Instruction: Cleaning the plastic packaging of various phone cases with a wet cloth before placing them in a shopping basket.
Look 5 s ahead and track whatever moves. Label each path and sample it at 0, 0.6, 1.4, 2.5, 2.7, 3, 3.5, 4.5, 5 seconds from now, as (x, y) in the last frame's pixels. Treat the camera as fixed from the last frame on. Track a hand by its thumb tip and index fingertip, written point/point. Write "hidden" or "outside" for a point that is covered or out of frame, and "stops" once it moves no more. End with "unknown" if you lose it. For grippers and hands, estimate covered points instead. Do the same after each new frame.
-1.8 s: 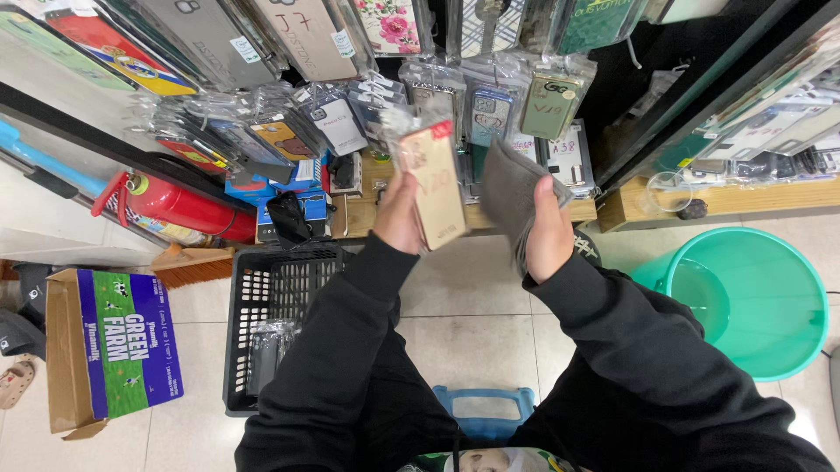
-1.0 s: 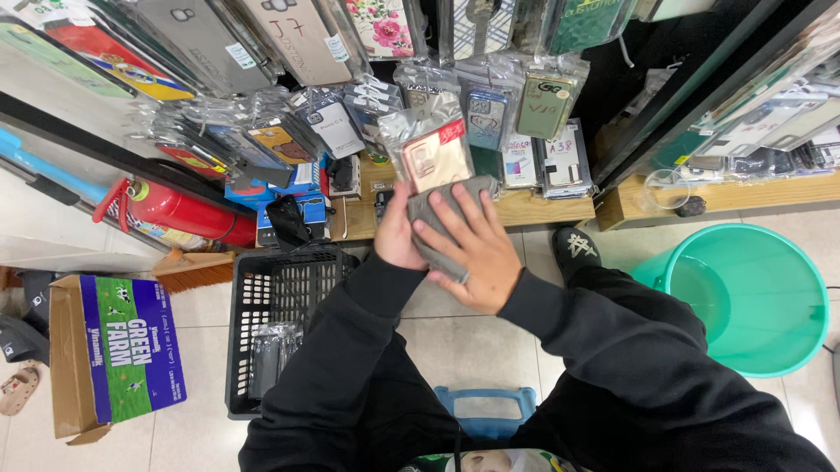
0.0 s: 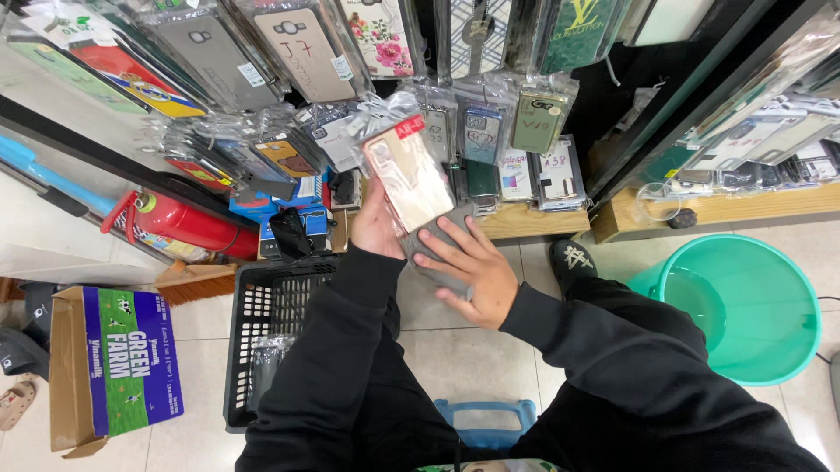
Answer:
gold phone case in plastic packaging: (408, 177) (467, 246) (378, 171) (402, 183) (387, 179) (410, 188) (448, 205) (424, 195) (479, 239)
gray cleaning cloth: (441, 246) (473, 188) (465, 254) (472, 245) (469, 246) (497, 222) (523, 188) (468, 231) (514, 182)
left hand: (380, 173)/(406, 152) (455, 202)/(477, 185) (333, 164)/(354, 140) (436, 198)/(426, 180) (419, 190)/(408, 173) (440, 207)/(430, 190) (472, 232)/(463, 207) (432, 205)/(417, 172) (477, 244)/(479, 220)
right hand: (436, 297)/(414, 258) (443, 245)/(439, 182) (485, 236)/(474, 236) (474, 213)/(475, 194) (476, 217)/(474, 213) (502, 190)/(503, 190) (529, 154)/(529, 153) (456, 253)/(458, 201) (527, 177)/(511, 148)

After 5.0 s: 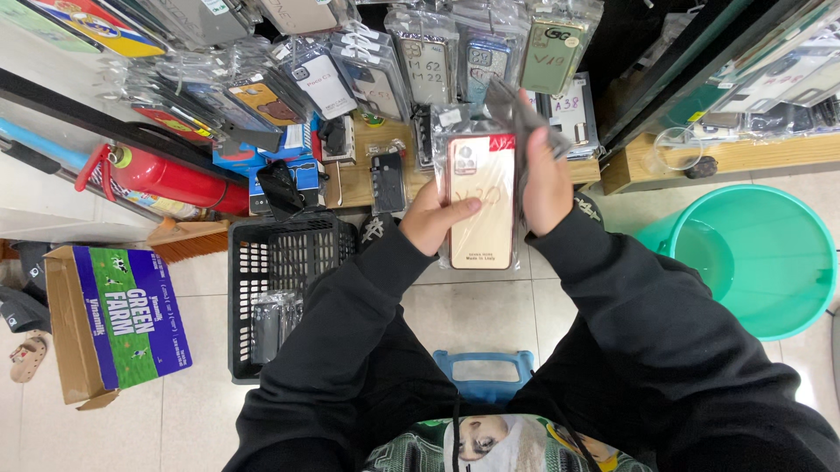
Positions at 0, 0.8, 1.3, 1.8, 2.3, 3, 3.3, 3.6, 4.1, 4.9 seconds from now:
gold phone case in plastic packaging: (480, 197) (458, 183) (453, 171) (465, 148) (492, 210) (463, 151) (482, 212) (435, 175) (422, 157) (407, 153)
gray cleaning cloth: (522, 131) (497, 166) (529, 135) (465, 179) (530, 124) (459, 184) (510, 131) (518, 160) (449, 230) (455, 246)
left hand: (479, 203)/(481, 175) (450, 176)/(453, 151) (423, 147)/(452, 137) (411, 145)/(470, 139) (490, 229)/(506, 177) (427, 152)/(468, 140) (479, 196)/(490, 155) (425, 161)/(440, 127) (417, 148)/(391, 109) (390, 134)/(378, 101)
right hand: (538, 125)/(520, 90) (481, 174)/(487, 111) (529, 135)/(511, 91) (436, 229)/(428, 173) (546, 117)/(507, 90) (444, 224)/(439, 158) (508, 145)/(503, 80) (542, 152)/(496, 98) (450, 260)/(427, 200) (469, 272)/(431, 220)

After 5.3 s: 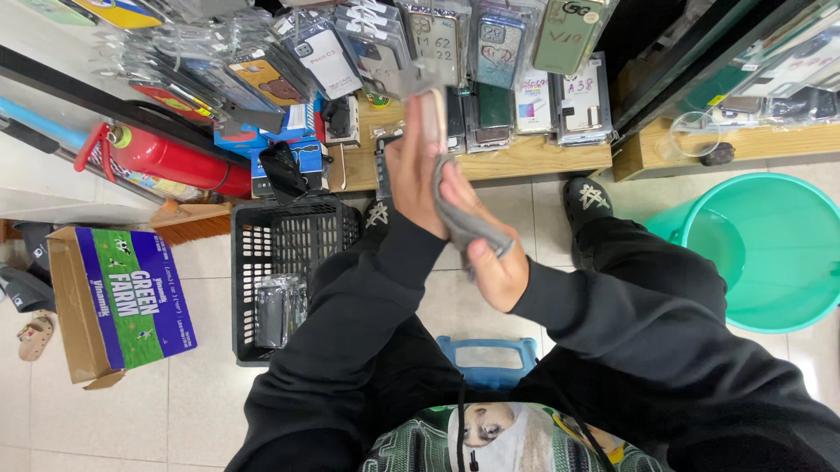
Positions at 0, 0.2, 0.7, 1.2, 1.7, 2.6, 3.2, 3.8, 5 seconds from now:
gold phone case in plastic packaging: (436, 144) (477, 192) (422, 151) (399, 135) (442, 146) (465, 203) (471, 204) (484, 230) (474, 225)
gray cleaning cloth: (466, 219) (504, 170) (480, 212) (436, 242) (453, 222) (478, 179) (503, 157) (479, 159) (471, 153)
left hand: (436, 149)/(414, 105) (471, 168)/(456, 117) (401, 127)/(401, 88) (376, 127)/(392, 94) (454, 144)/(431, 99) (480, 193)/(488, 167) (477, 194)/(478, 146) (481, 202)/(476, 137) (472, 187)/(480, 145)
right hand: (473, 243)/(443, 186) (521, 192)/(489, 122) (505, 216)/(475, 189) (434, 276)/(414, 220) (454, 251)/(436, 182) (464, 245)/(433, 179) (512, 194)/(480, 147) (477, 233)/(441, 177) (474, 212)/(439, 160)

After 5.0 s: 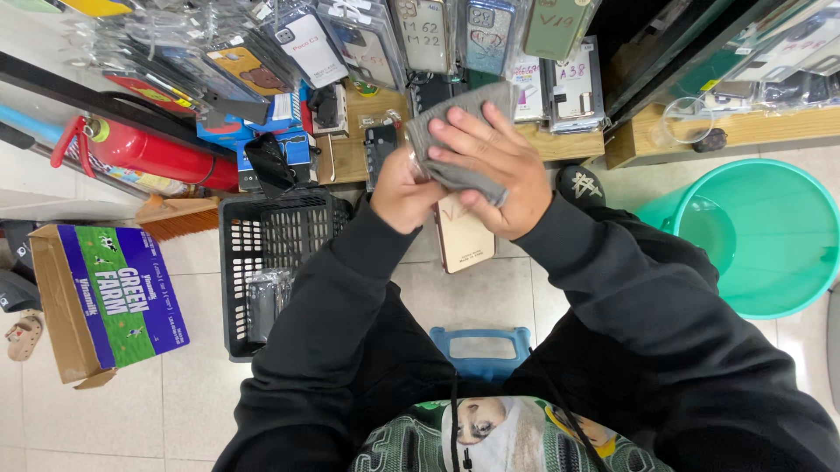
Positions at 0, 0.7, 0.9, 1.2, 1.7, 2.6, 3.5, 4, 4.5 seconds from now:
gold phone case in plastic packaging: (463, 216) (465, 217) (455, 207) (455, 184) (464, 215) (459, 210) (464, 230) (449, 197) (462, 221)
gray cleaning cloth: (459, 142) (485, 147) (512, 137) (505, 122) (462, 147) (494, 141) (459, 169) (512, 147) (458, 145)
left hand: (461, 177)/(469, 134) (456, 186)/(461, 136) (440, 178)/(447, 114) (451, 176)/(442, 115) (462, 194)/(466, 155) (451, 182)/(448, 109) (465, 195)/(465, 143) (440, 175)/(431, 100) (460, 191)/(463, 136)
right hand: (463, 203)/(426, 150) (502, 184)/(462, 148) (531, 155)/(487, 120) (524, 149)/(476, 107) (463, 206)/(433, 143) (502, 160)/(472, 123) (444, 234)/(414, 173) (555, 119)/(526, 128) (468, 199)/(432, 157)

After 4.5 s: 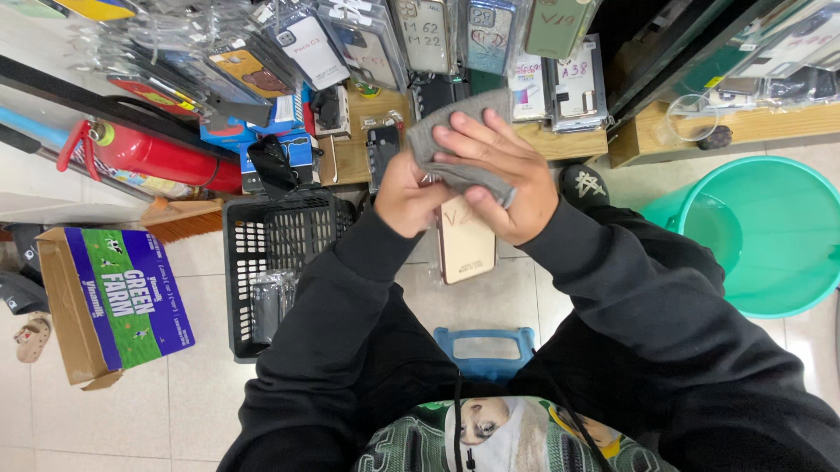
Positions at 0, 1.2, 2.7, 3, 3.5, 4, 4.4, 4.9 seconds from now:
gold phone case in plastic packaging: (465, 220) (457, 217) (467, 224) (465, 215) (463, 227) (456, 229) (459, 211) (453, 190)
gray cleaning cloth: (459, 144) (466, 151) (469, 145) (496, 144) (462, 157) (462, 162) (481, 145) (524, 123)
left hand: (463, 190)/(466, 135) (477, 174)/(462, 117) (479, 203)/(479, 162) (470, 190)/(467, 145) (469, 171)/(472, 136) (466, 177)/(466, 148) (455, 176)/(460, 133) (444, 164)/(436, 112)
right hand: (470, 198)/(434, 157) (449, 189)/(443, 135) (465, 196)/(437, 158) (504, 150)/(482, 115) (439, 215)/(421, 156) (441, 229)/(415, 173) (486, 177)/(458, 144) (532, 133)/(500, 96)

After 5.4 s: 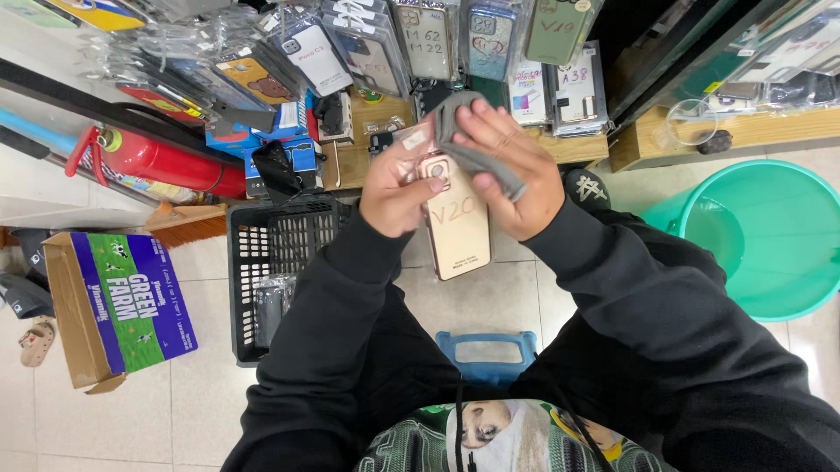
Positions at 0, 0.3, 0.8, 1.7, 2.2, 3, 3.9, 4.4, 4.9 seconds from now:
gold phone case in plastic packaging: (457, 211) (452, 204) (460, 224) (476, 222) (410, 146) (465, 163) (439, 136) (379, 112) (437, 124)
gray cleaning cloth: (472, 140) (493, 145) (451, 165) (510, 126) (480, 175) (521, 148) (448, 169) (441, 199) (518, 139)
left hand: (443, 181)/(445, 125) (439, 177)/(434, 113) (461, 186)/(460, 135) (468, 205)/(476, 137) (375, 114)/(382, 107) (439, 156)/(448, 124) (395, 141)/(415, 106) (342, 114)/(350, 76) (457, 150)/(434, 110)
right hand: (479, 179)/(454, 136) (498, 149)/(474, 119) (445, 228)/(418, 167) (514, 122)/(494, 109) (474, 215)/(457, 157) (524, 129)/(524, 91) (422, 242)/(400, 187) (432, 261)/(407, 219) (553, 90)/(514, 93)

